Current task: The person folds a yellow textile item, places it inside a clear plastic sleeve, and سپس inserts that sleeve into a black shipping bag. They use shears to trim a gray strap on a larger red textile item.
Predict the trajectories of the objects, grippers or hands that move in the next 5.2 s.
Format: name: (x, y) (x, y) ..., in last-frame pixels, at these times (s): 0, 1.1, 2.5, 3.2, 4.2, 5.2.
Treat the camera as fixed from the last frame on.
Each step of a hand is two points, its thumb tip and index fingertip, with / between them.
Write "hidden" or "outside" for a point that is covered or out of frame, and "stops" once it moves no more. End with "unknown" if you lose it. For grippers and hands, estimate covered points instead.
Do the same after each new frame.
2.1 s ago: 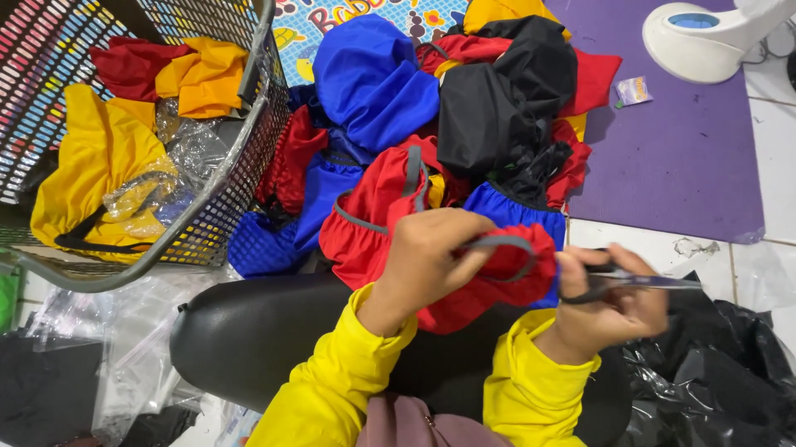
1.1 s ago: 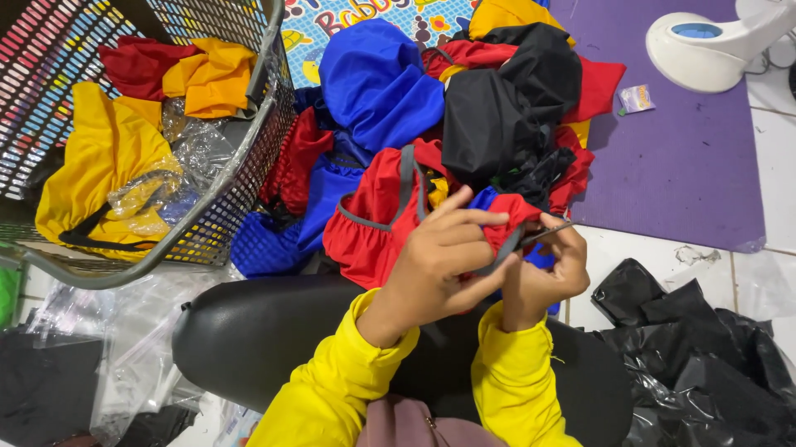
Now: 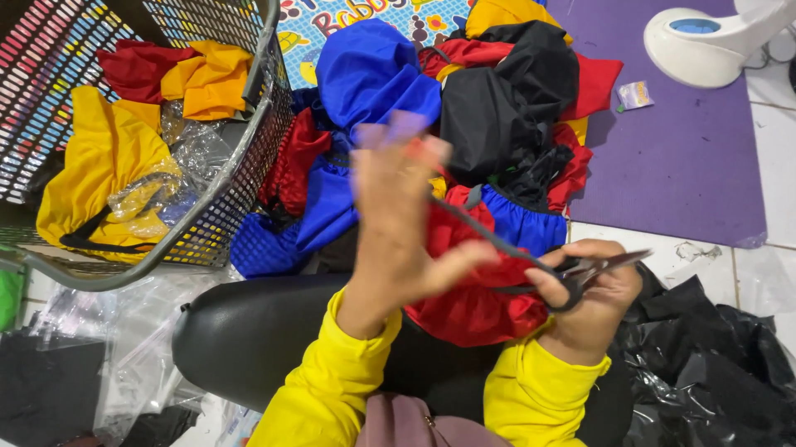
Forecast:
red fabric cover with gray trim: (473, 279) (454, 246) (472, 274) (432, 278) (477, 233) (491, 256)
black-handled scissors: (592, 269) (586, 239) (564, 241) (539, 238) (606, 252) (613, 283)
left hand: (498, 252)/(442, 150) (399, 199)/(401, 203) (471, 270)/(490, 190) (416, 233)/(421, 242) (519, 285)/(530, 237) (495, 268)/(505, 260)
right hand: (528, 269)/(568, 251) (546, 222)/(593, 204) (527, 249)/(544, 232) (485, 269)/(521, 211) (575, 285)/(573, 255) (566, 283)/(590, 259)

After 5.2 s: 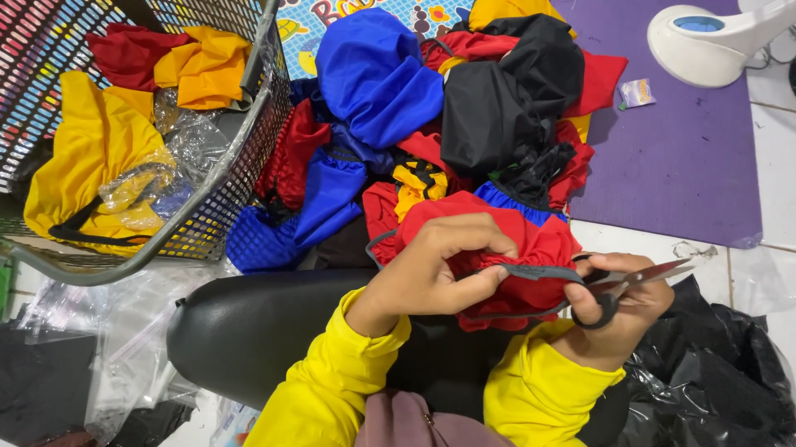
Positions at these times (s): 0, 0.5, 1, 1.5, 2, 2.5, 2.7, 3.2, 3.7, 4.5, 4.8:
red fabric cover with gray trim: (498, 255) (494, 267) (492, 267) (479, 266) (471, 264) (475, 264) (474, 267) (471, 268) (472, 267) (465, 272) (465, 272)
black-handled scissors: (619, 284) (599, 292) (556, 304) (539, 288) (532, 280) (529, 275) (533, 283) (527, 279) (532, 287) (522, 281) (536, 282)
left hand: (505, 269)/(514, 261) (507, 251)/(498, 266) (506, 248)/(524, 246) (495, 245)/(512, 245) (485, 245)/(499, 239) (488, 243)/(500, 239) (487, 247)/(500, 238) stops
right hand: (572, 283)/(596, 259) (547, 292)/(571, 269) (509, 311)/(554, 271) (500, 303)/(544, 278) (495, 292)/(535, 264) (512, 275)/(533, 271) (493, 291)/(539, 269) (538, 277)/(533, 270) (488, 298)/(538, 285) (486, 293)/(522, 279) (497, 286)/(536, 266)

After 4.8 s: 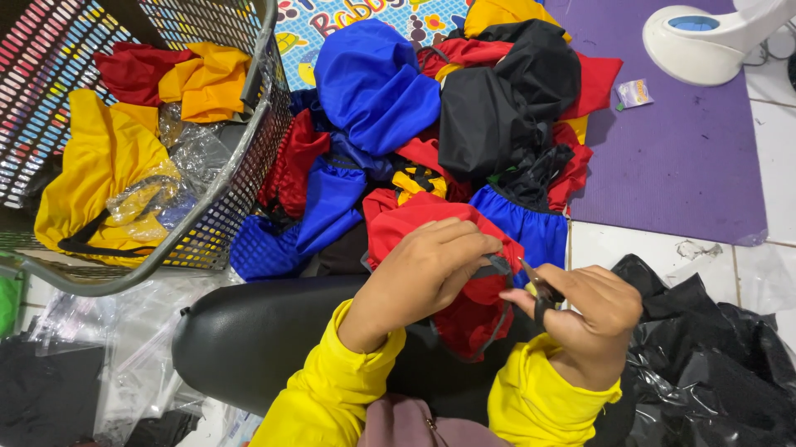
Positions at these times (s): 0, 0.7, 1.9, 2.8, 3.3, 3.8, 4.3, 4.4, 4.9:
black-handled scissors: (537, 288) (526, 284) (518, 285) (526, 290) (527, 292) (534, 297) (525, 297) (524, 296) (537, 291)
right hand: (499, 292)/(537, 272) (496, 294)/(529, 274) (486, 296)/(528, 291) (489, 304)/(528, 288) (492, 306)/(526, 288) (488, 313)/(543, 301) (486, 321)/(527, 296) (485, 320)/(526, 297) (499, 299)/(537, 284)

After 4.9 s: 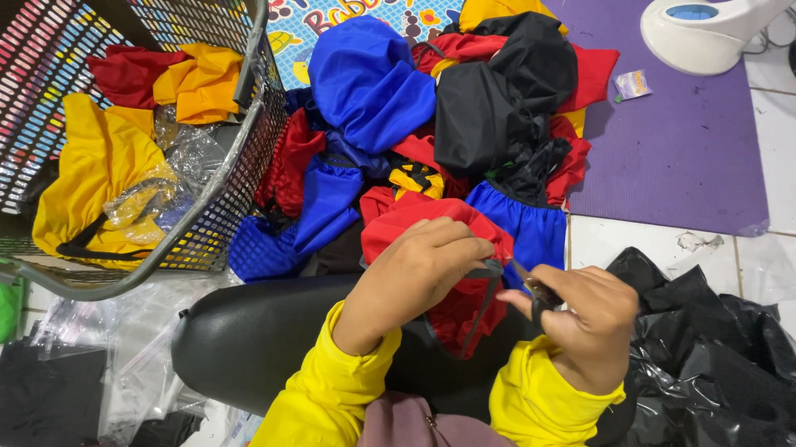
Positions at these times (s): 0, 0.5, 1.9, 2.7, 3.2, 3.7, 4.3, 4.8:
red fabric cover with gray trim: (463, 286) (462, 285) (464, 280) (473, 253) (452, 261) (407, 246) outside (447, 410)
black-handled scissors: (534, 288) (523, 291) (525, 296) (510, 294) (521, 296) (519, 297) (637, 339) (719, 368)
left hand: (479, 257)/(491, 254) (481, 261)/(489, 257) (475, 257)/(489, 254) (478, 266)/(487, 268) (477, 261)/(488, 262) (493, 315)/(518, 299) (208, 434)/(250, 406) (252, 378)/(230, 401)
right hand: (495, 296)/(534, 281) (487, 302)/(524, 288) (486, 306)/(523, 294) (513, 282)/(521, 275) (503, 281)/(515, 276) (505, 263)/(534, 262) unknown

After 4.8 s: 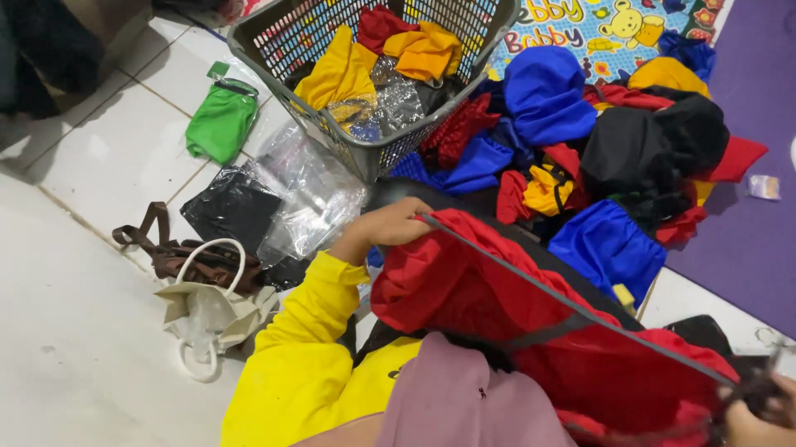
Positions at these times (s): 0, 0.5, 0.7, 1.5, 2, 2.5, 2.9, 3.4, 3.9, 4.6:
red fabric cover with gray trim: (535, 317) (520, 334) (531, 295) (521, 252) (509, 286) (513, 295) (501, 295) (496, 294) (491, 297) (504, 295)
black-handled scissors: (759, 387) (746, 420) (773, 419) outside (696, 428) (733, 439) outside hidden hidden hidden
left hand: (432, 225)/(417, 231) (366, 248)/(378, 222) (367, 164)/(376, 177) (284, 209)/(245, 132) (373, 208)/(386, 199) (392, 219)/(392, 207) (376, 225)/(378, 226) (373, 222)/(378, 227) (362, 223)/(372, 222) (399, 216)/(399, 208)
right hand: (722, 391)/(771, 374) (717, 417)/(747, 406) (745, 419)/(788, 409) outside (681, 433)/(700, 427) outside/(727, 427) outside (540, 427)/(558, 428) (567, 427)/(570, 425) (675, 417)/(625, 383)

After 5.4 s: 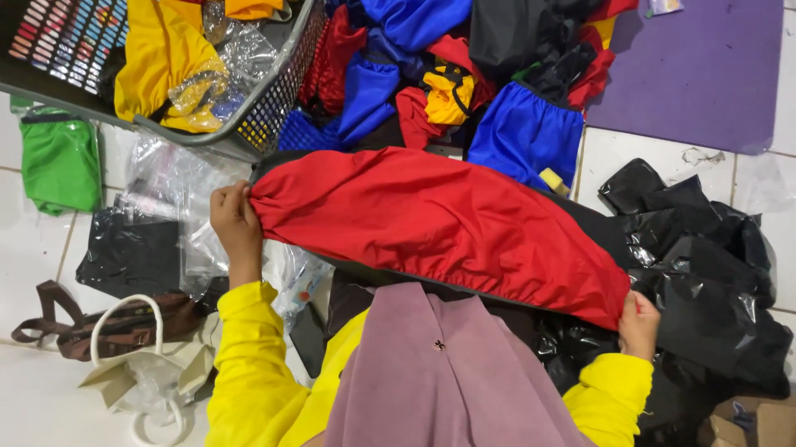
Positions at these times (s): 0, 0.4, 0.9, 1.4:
left hand: (241, 190)/(246, 182) (245, 171)/(253, 164) (264, 168)/(273, 171) (286, 228)/(296, 227)
right hand: (630, 292)/(620, 288) (624, 270)/(626, 258) (613, 260)/(613, 249) (600, 292)/(597, 276)

